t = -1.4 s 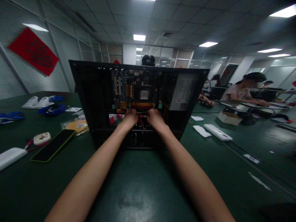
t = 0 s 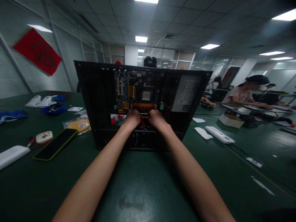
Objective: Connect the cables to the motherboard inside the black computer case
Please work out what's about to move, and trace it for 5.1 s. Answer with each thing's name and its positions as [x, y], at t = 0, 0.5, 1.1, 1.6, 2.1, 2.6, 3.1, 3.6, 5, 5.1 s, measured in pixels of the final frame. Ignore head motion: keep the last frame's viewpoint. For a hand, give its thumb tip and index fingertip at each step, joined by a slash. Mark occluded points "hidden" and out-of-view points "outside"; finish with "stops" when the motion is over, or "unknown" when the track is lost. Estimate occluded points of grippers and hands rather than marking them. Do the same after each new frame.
left hand: [139, 117]/[139, 117] [139, 117]/[140, 118] [142, 118]/[140, 117] [139, 115]/[137, 116] [137, 115]/[138, 116] [138, 115]/[138, 115] [144, 118]/[141, 114] [144, 119]/[142, 117] stops

